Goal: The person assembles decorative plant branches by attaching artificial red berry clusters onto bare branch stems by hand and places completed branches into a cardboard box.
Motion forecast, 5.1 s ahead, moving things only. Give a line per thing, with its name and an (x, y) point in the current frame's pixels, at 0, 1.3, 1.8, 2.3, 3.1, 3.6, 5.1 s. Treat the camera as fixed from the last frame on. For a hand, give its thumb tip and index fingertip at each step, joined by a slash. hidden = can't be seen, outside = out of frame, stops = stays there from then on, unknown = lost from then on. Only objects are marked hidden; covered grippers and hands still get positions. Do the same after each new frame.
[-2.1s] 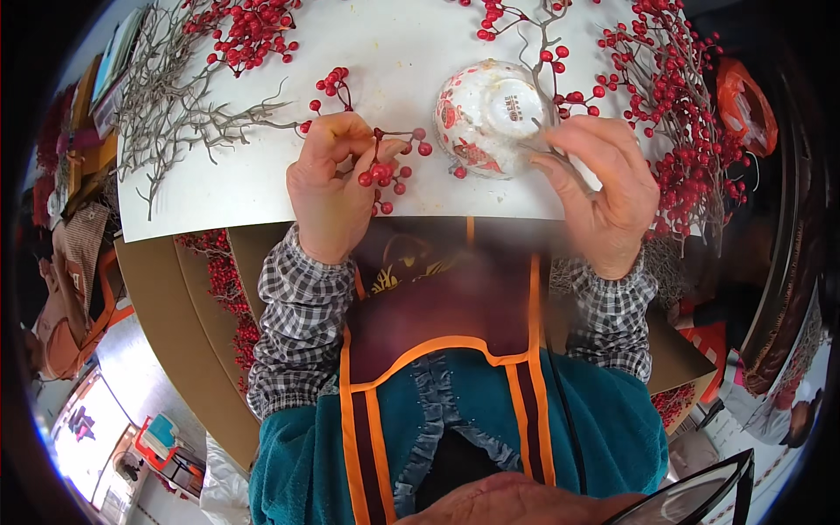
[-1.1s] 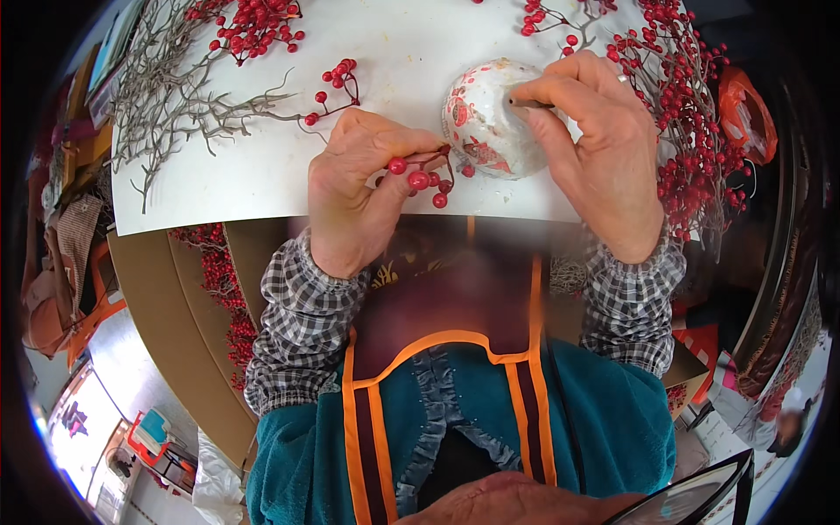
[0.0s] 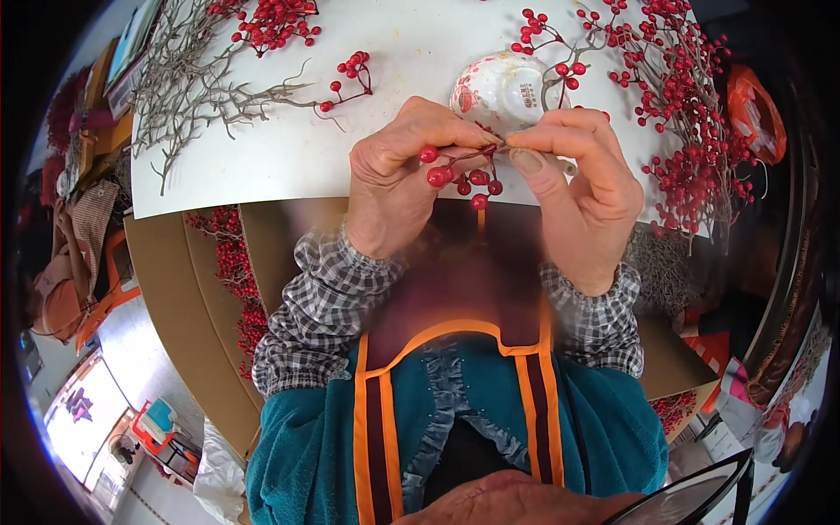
branch with red berry clusters: (564, 68) (566, 71) (566, 73) (572, 75) (606, 64) (803, 171) hidden
forked red berry cluster: (463, 173) (458, 182) (459, 180) (465, 180) (468, 166) (408, 145) (408, 145)
bunch of finished berry branches: (682, 118) (682, 118) (682, 118) (682, 118) (682, 118) (682, 118) (671, 140)
left hand: (471, 158)/(488, 139) (466, 166)/(481, 148) (471, 159)/(478, 146) (473, 149)/(486, 140) (440, 160)/(448, 124) (418, 133)/(422, 114) (671, 122)/(636, 127)
right hand: (522, 155)/(518, 135) (515, 153)/(514, 140) (511, 152)/(512, 139) (511, 160)/(512, 144) (555, 149)/(557, 115) unknown

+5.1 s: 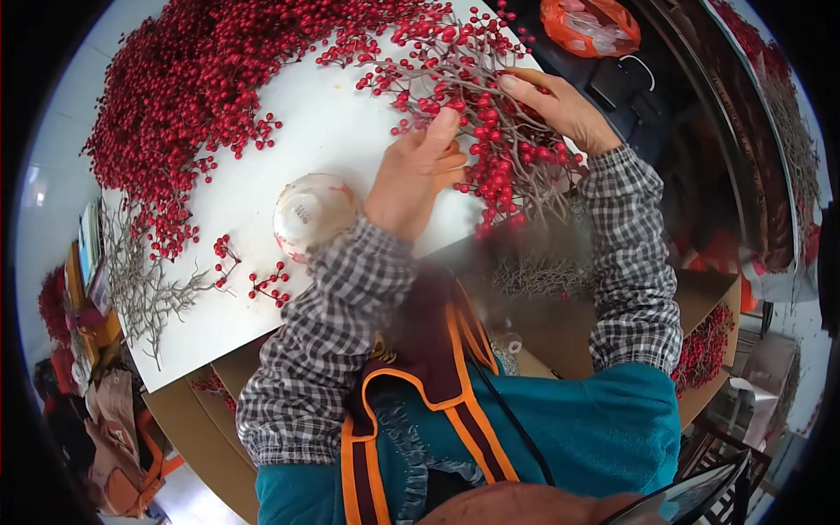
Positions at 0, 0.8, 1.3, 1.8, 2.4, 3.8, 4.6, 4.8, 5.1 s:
bunch of finished berry branches: (486, 118) (310, 221) (190, 434) (351, 521) (352, 496) hidden hidden hidden hidden
bare gray-brown branch: hidden hidden hidden hidden hidden (147, 306) (172, 191) (154, 219) (138, 103)
left hand: (446, 110)/(454, 135) (304, 202)/(293, 171) (156, 440)/(157, 428) outside (371, 511)/outside (163, 300)/(127, 280) (122, 294)/(84, 273) (153, 242)/(125, 206) (115, 202)/(109, 186)
right hand: (506, 85)/(510, 71) (331, 244)/(315, 93) (118, 452)/(90, 370) (168, 385)/(162, 366) (204, 348)/(192, 334) (174, 286)/(171, 283) (210, 150)/(212, 156) (181, 178)/(184, 185) (219, 30)/(211, 84)

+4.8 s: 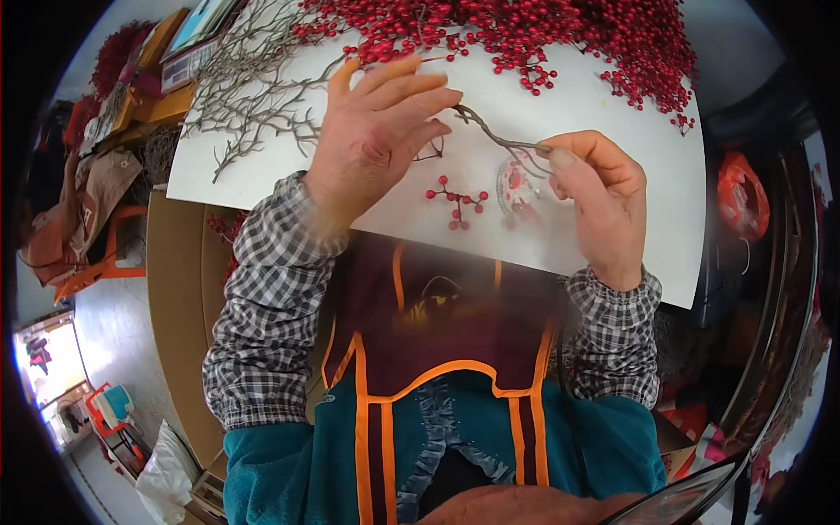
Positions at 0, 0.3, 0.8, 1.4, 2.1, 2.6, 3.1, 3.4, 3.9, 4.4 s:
bare gray-brown branch: (486, 131) (527, 40) (566, 107) (564, 62) (657, 107) (638, 177) (635, 180) (625, 182) (627, 186) (591, 181)
small red berry cluster: (435, 142) (435, 142) (435, 142) (435, 142) (435, 142) (435, 142) (388, 94) (383, 104) (341, 102) (320, 114)
dense red berry cluster: hidden hidden hidden (427, 106) (513, 109) (493, 103) (528, 102) stops
left hand: (427, 124)/(451, 85) (423, 60)/(433, 45) (468, 109)/(485, 96) (411, 93)/(425, 44) (452, 89)/(456, 53) (468, 120)/(456, 97) (414, 88)/(422, 86) (370, 124)/(374, 99) (373, 125)/(359, 77) (360, 112)/(341, 107)
right hand: (560, 158)/(541, 152) (651, 144)/(601, 127) (555, 119)/(539, 91) (631, 70)/(609, 50) (695, 92)/(663, 74) (616, 184)/(611, 189) (613, 186)/(607, 192) (604, 192)/(600, 199) (599, 202)/(601, 207) (571, 192)/(572, 198)

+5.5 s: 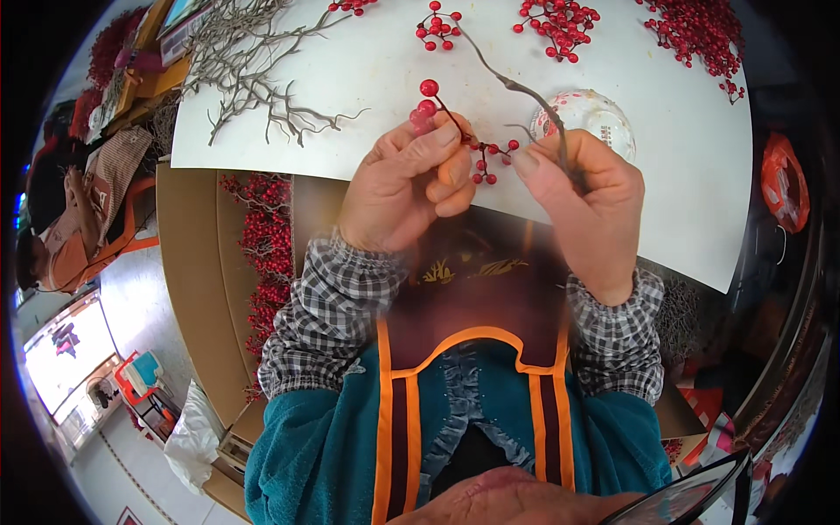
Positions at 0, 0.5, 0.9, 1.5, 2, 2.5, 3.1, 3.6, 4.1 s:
bare gray-brown branch: (556, 125) (569, 142) (578, 143) (581, 149) (576, 153) (594, 140) stops
small red berry cluster: (433, 108) (470, 130) (487, 127) (499, 131) (525, 149) (510, 129) (505, 130) stops
left hand: (440, 124)/(463, 134) (474, 142)/(511, 149) (491, 141)/(510, 160) (497, 145)/(530, 152) (536, 159)/(540, 168) (508, 137)/(539, 142) (511, 137)/(529, 156) stops
right hand: (518, 159)/(521, 164) (533, 165)/(534, 171) (539, 165)/(542, 172) (541, 169)/(549, 182) (537, 176)/(559, 191) (561, 163)/(549, 170) (559, 160)/(554, 172) (556, 161)/(550, 173) (552, 162)/(545, 171)

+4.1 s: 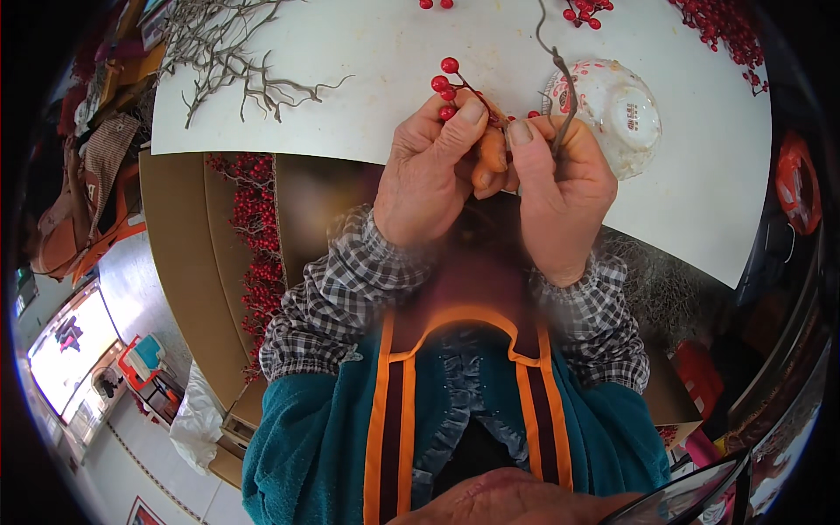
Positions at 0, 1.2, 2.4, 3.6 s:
small red berry cluster: (453, 88) (479, 87) (481, 86) (495, 110)
left hand: (465, 95)/(490, 125) (484, 100)/(510, 120) (491, 102)/(511, 124) (508, 120)/(507, 138)

